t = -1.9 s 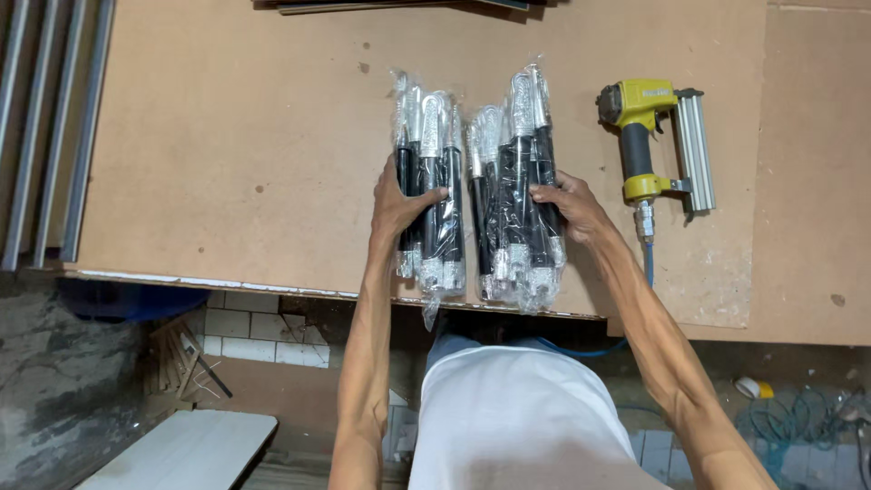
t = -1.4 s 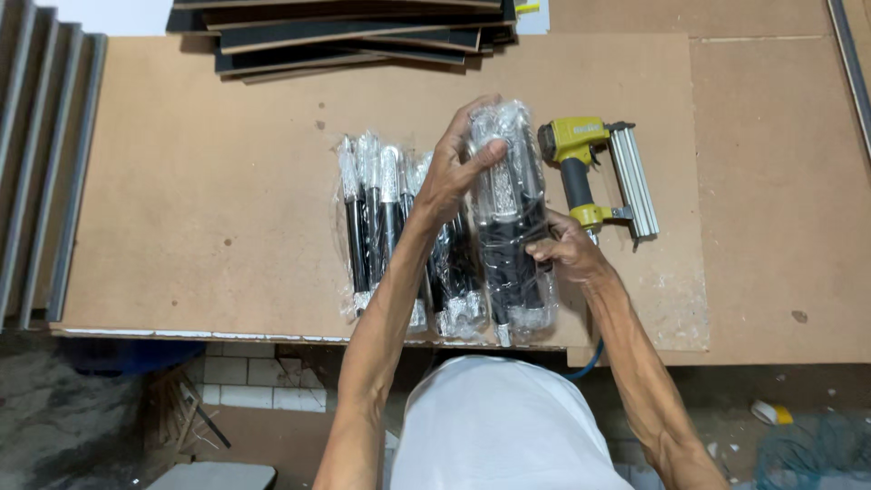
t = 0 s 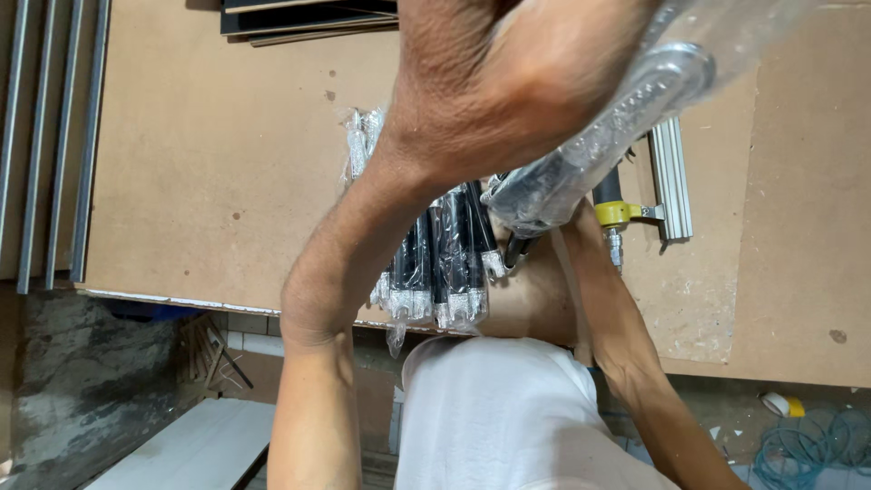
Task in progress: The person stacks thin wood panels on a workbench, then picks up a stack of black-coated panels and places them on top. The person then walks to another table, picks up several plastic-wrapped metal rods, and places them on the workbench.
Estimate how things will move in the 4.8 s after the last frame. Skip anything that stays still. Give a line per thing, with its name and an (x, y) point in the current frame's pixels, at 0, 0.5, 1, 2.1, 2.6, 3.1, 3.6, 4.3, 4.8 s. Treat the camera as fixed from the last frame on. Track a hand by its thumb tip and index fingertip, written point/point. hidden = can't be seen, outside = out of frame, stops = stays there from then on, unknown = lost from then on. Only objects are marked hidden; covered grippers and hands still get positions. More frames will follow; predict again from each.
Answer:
bundle of black rods with silver ends: (551, 184) (508, 174) (527, 188) (530, 215) (600, 227) (621, 231) stops
bundle of black rods with silver ends: (457, 252) (457, 252) (457, 252) (457, 252) (457, 252) (458, 224) (506, 215) (565, 157) (485, 161)
clear plastic wrapping: (626, 116) (497, 56) (392, 7) (382, 303) (420, 280) (264, 354) (330, 225) (362, 164) (332, 227)
yellow pneumatic nail gun: (637, 191) (637, 191) (637, 191) (637, 191) (726, 201) stops
right hand: (503, 188)/(502, 146) (518, 146)/(522, 123) (549, 137)/(549, 131) (560, 183)/(571, 170) (609, 202)/(674, 170) (434, 216)/(481, 159) (501, 238)/(535, 165) (521, 267)/(521, 199) (547, 245)/(557, 180)

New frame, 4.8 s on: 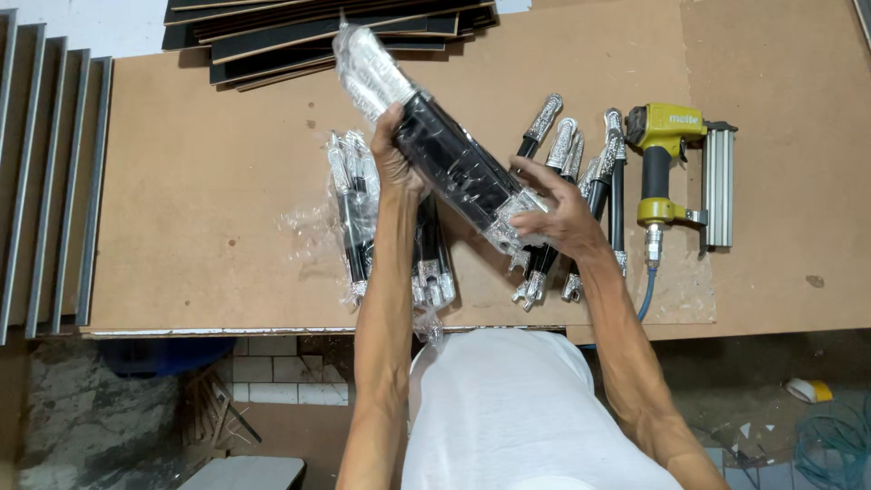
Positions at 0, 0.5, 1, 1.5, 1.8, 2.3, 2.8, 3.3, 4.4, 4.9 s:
bundle of black rods with silver ends: (446, 152) (436, 169) (441, 186) (460, 163) (473, 162) (502, 188) (481, 209) (482, 174) (608, 161) (554, 136)
clear plastic wrapping: (316, 231) (317, 255) (318, 261) (325, 246) (332, 208) (373, 241) (396, 260) (324, 186) hidden hidden
left hand: (401, 107)/(418, 93) (363, 136)/(389, 120) (365, 154)/(392, 148) (522, 211)/(539, 189) (538, 180)/(538, 173) (488, 134)/(492, 132) (558, 276)/(563, 281) (421, 51)/(415, 33) unknown
right hand: (515, 223)/(518, 167) (557, 221)/(554, 215) (537, 233)/(539, 231) (560, 219)/(560, 200) (550, 222)/(567, 190) (552, 232)/(568, 212) (539, 241)/(544, 218) (517, 278)/(529, 184) (597, 210)/(600, 123) (559, 119)/(577, 107)

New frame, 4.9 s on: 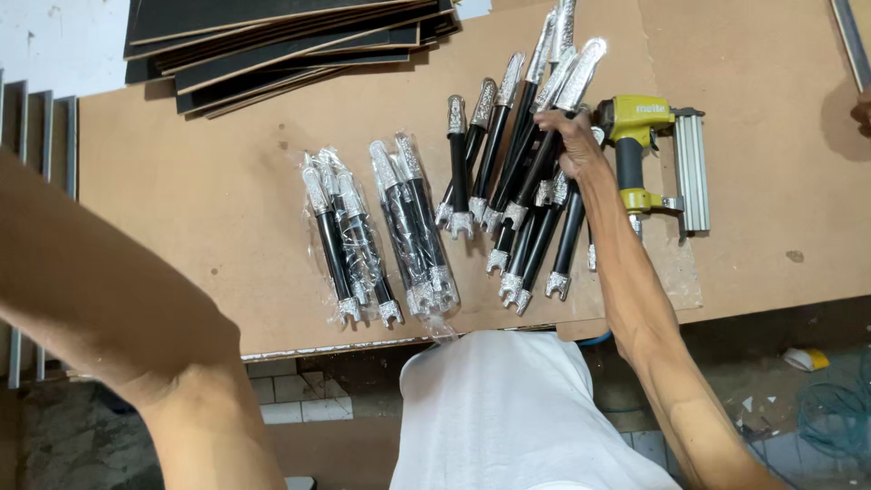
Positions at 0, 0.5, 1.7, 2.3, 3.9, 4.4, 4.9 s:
bundle of black rods with silver ends: (524, 136) (494, 142) hidden hidden hidden hidden hidden
bundle of black rods with silver ends: (414, 225) (414, 225) (418, 169) (374, 145) (546, 146) (520, 183) (516, 216)
clear plastic wrapping: hidden hidden (234, 158) (101, 248) hidden hidden hidden
right hand: (527, 120)/(545, 105) (451, 199)/(466, 159) (480, 257)/(490, 182) (516, 192)/(509, 191) (549, 218)/(517, 141) (509, 188)/(530, 131) (484, 249)/(489, 205)

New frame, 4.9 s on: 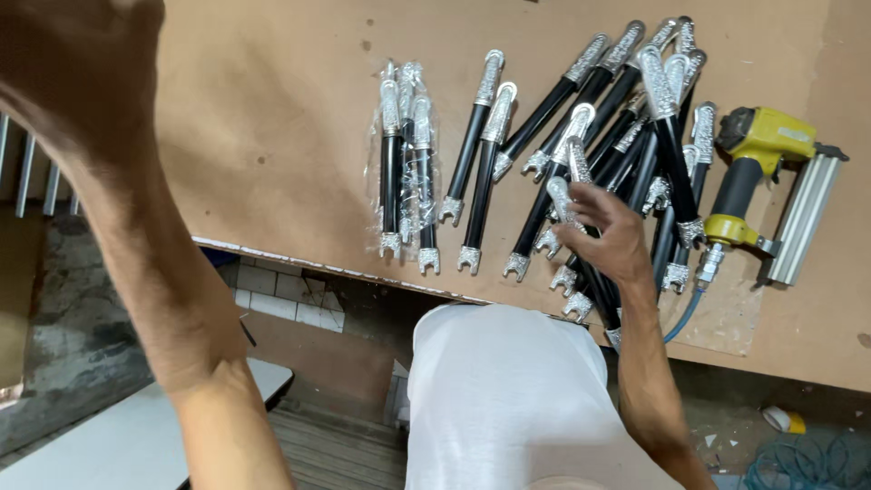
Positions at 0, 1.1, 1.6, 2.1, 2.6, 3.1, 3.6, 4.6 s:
bundle of black rods with silver ends: (612, 163) (612, 163) (612, 163) (612, 163) (612, 163) (612, 163) (612, 163) (591, 181)
bundle of black rods with silver ends: (406, 166) (495, 156) (614, 163) (527, 178) hidden hidden hidden hidden
clear plastic wrapping: hidden (334, 100) (338, 117) (344, 147) (276, 161) (292, 375) (358, 296) (423, 194)
right hand: (552, 228)/(573, 183) (524, 192)/(514, 172) (677, 158)/(754, 87) (673, 178)/(824, 102) (422, 315)/(332, 201) (417, 386)/(391, 357) (396, 251)/(371, 233) (579, 263)/(619, 206)

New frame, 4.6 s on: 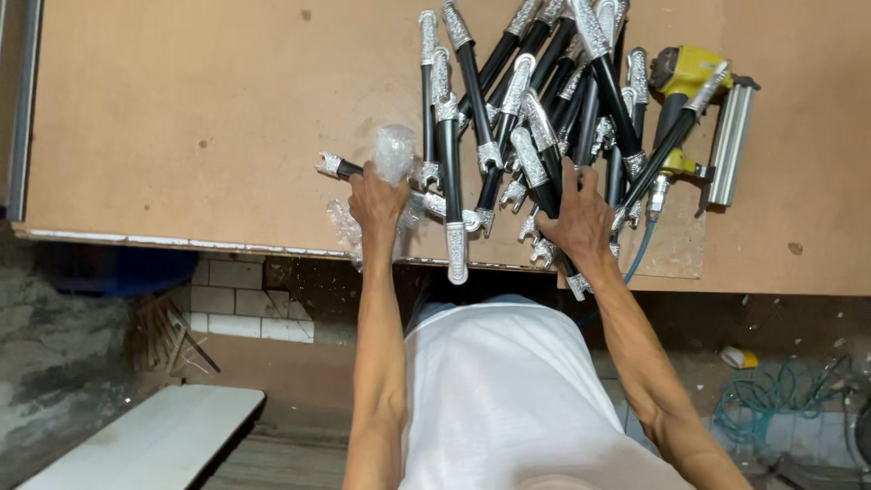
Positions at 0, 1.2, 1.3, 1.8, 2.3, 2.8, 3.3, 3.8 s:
bundle of black rods with silver ends: (544, 129) (574, 119) (582, 101) (575, 93) (575, 93) hidden hidden hidden
clear plastic wrapping: (385, 170) (515, 105) (518, 71) (424, 66) (282, 281) (175, 330) (33, 361) outside
left hand: (410, 181)/(375, 166) (556, 122)/(518, 111) (569, 88)/(532, 77) (440, 74)/(434, 66) (314, 281)/(302, 263) (208, 362)/(139, 359) (97, 393)/(33, 406) outside
right hand: (542, 219)/(572, 159) (591, 179)/(639, 131) (598, 152)/(644, 102) (572, 186)/(616, 139) (311, 299)/(302, 231) (174, 324)/(176, 324) (68, 382)/(71, 375) outside/(23, 367)

